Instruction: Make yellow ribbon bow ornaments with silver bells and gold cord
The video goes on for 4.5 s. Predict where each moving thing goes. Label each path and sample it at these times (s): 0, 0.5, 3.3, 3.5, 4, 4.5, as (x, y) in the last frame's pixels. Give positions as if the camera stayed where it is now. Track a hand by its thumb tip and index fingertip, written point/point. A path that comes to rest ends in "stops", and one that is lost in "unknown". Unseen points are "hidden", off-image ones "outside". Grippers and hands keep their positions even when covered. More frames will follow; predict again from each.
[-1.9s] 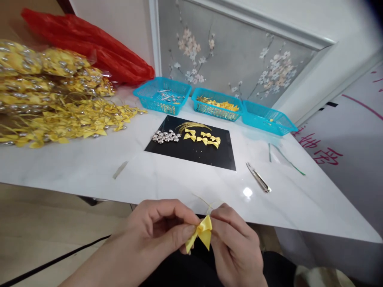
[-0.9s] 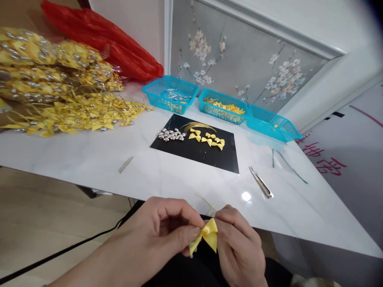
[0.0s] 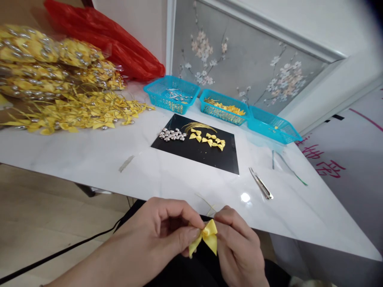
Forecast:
yellow ribbon bow: (206, 235) (205, 233) (201, 169) stops
silver bell: hidden hidden hidden (195, 175) (195, 183) (194, 192)
sewing needle with thread: (211, 208) hidden (220, 205) (211, 196) (199, 191) (201, 192)
left hand: (200, 230)/(201, 233) (202, 227)/(205, 237) (181, 149)/(183, 149) (200, 168)/(194, 173) (197, 183)/(191, 173) (192, 191)/(193, 189)
right hand: (214, 224)/(200, 237) (226, 222)/(221, 213) (237, 204)/(223, 212) (221, 200)/(210, 206) (202, 201)/(189, 207) (206, 201)/(194, 205)

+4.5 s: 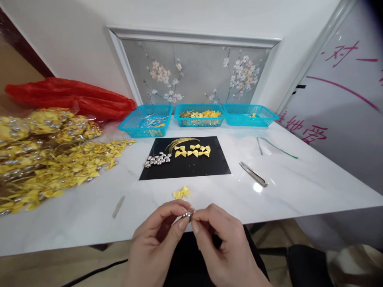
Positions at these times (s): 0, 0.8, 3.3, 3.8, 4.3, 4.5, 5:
yellow ribbon bow: (181, 193) (181, 193) (189, 203) (188, 212) (186, 217) stops
silver bell: (187, 216) (191, 220) (189, 208) (195, 218) (192, 224) stops
sewing needle with thread: (191, 215) (194, 212) hidden hidden hidden (202, 230) (199, 226)
left hand: (185, 216)/(184, 214) (183, 225)/(186, 208) (182, 204)/(196, 199) (191, 217)/(197, 206) (192, 222)/(197, 214) (192, 224)/(194, 215) (193, 223)/(190, 219)
right hand: (197, 223)/(187, 231) (199, 212)/(194, 218) unknown

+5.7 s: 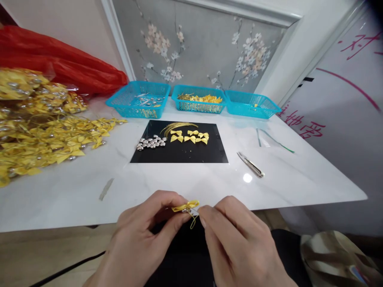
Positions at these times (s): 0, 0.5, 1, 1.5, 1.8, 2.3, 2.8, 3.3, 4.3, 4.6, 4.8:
yellow ribbon bow: (186, 206) (188, 208) (187, 207) (189, 208) (189, 210) (187, 213) (188, 223) (187, 223) (191, 219) (188, 222) (187, 227)
silver bell: (186, 211) (193, 214) (188, 211) (191, 214) (193, 215) (191, 218) hidden hidden hidden hidden hidden
left hand: (185, 208)/(186, 207) (186, 208)/(191, 208) (185, 209)/(189, 209) (186, 210)/(191, 210) (186, 210)/(192, 211) (181, 214)/(184, 209) (173, 220)/(182, 211) (173, 221)/(180, 207) (181, 220)/(183, 191) (180, 224)/(181, 192) (183, 226)/(184, 193)
right hand: (213, 217)/(198, 223) (212, 217)/(198, 221) (212, 217)/(197, 221) (214, 217)/(199, 223) (213, 219)/(198, 224) (206, 219)/(194, 227) (211, 224)/(192, 226) (211, 222)/(194, 222) (202, 209)/(191, 217) (193, 212)/(187, 226) (191, 215)/(187, 230)

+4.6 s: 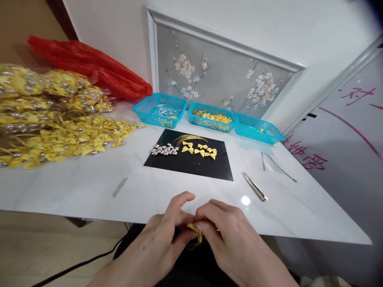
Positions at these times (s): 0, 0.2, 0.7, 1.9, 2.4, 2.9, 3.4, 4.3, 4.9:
yellow ribbon bow: (195, 230) (194, 235) (195, 253) (190, 253) (194, 212) (195, 204) (193, 202) (187, 203) (187, 203)
silver bell: hidden hidden (191, 254) hidden hidden (193, 208) (187, 206) stops
sewing needle with thread: hidden hidden (210, 191) hidden (203, 222) (202, 214) (198, 192) (214, 194) (214, 195)
left hand: (186, 231)/(191, 200) (188, 234)/(193, 201) (196, 264)/(201, 237) (190, 248)/(202, 198) (201, 212)/(203, 206) (198, 198)/(195, 196) (188, 196)/(189, 202) (173, 141)/(172, 137) (178, 138)/(177, 133)
right hand: (202, 220)/(196, 233) (199, 223)/(197, 236) (219, 168)/(225, 174) (193, 232)/(190, 246) (205, 208)/(206, 219) (204, 197)/(200, 204) (204, 190)/(195, 191) (225, 189)/(215, 187) (224, 190)/(214, 188)

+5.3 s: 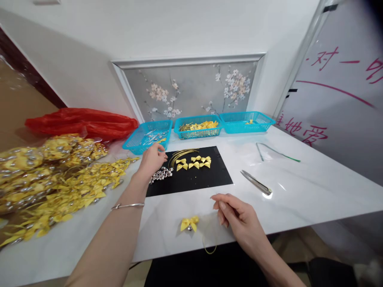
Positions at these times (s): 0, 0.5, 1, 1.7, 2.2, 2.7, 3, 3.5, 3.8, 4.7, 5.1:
yellow ribbon bow: (190, 223) (190, 223) (190, 223) (190, 223) (190, 223) (190, 223) (190, 223) (190, 223) (190, 223) (188, 235) (189, 242)
sewing needle with thread: (212, 209) (209, 202) (204, 193) hidden hidden hidden hidden hidden (203, 220) hidden hidden
gold cord piece: (171, 158) (205, 189) (201, 227) (196, 252) (197, 263) outside (202, 270) (203, 261) (195, 260) (185, 267) (184, 278)
left hand: (171, 150)/(169, 147) (199, 215)/(208, 227) (192, 259)/(193, 256) (193, 262)/(195, 254) (198, 259)/(193, 270) (194, 284)/(190, 278) (195, 275)/(199, 245) (195, 248)/(204, 254) (192, 242)/(194, 251) (186, 241)/(189, 253) (186, 246)/(189, 259)
right hand: (219, 202)/(210, 201) (204, 186)/(193, 193) (202, 210)/(194, 206) (211, 236)/(186, 239) (209, 240)/(184, 245) (201, 254)/(187, 282) (206, 245)/(196, 262) (208, 242)/(199, 253) (207, 214)/(202, 222) (200, 227)/(195, 233) (197, 231)/(186, 237)

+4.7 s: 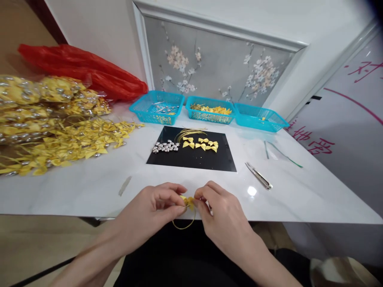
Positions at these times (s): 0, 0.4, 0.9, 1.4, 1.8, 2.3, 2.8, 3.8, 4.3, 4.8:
yellow ribbon bow: (189, 203) (194, 207) (191, 213) (190, 211) (188, 214) (188, 215) (185, 218) (188, 217) (197, 209) (197, 210)
silver bell: hidden hidden (189, 220) (188, 221) (188, 222) hidden hidden hidden (190, 208) (192, 206)
sewing needle with thread: hidden hidden hidden (206, 205) (201, 202) (195, 199) (197, 197) (198, 194) stops
gold cord piece: (184, 228) (185, 236) (183, 247) (186, 248) (186, 239) (189, 238) (189, 236) (194, 239) (192, 239) (193, 232)
left hand: (187, 207)/(189, 218) (189, 210)/(191, 222) (188, 217)/(190, 227) (183, 216)/(191, 227) (178, 218)/(189, 226) (179, 220)/(188, 225) (177, 223)/(184, 224) (176, 226)/(186, 216) (177, 220)/(189, 214) (180, 213)/(191, 213)
right hand: (200, 199)/(195, 203) (205, 199)/(193, 202) (208, 212)/(198, 221) (212, 223)/(193, 217) (200, 223)/(189, 229) (202, 220)/(192, 235) (203, 220)/(193, 235) (203, 219)/(193, 230) (205, 221)/(193, 230) (209, 220)/(195, 226)

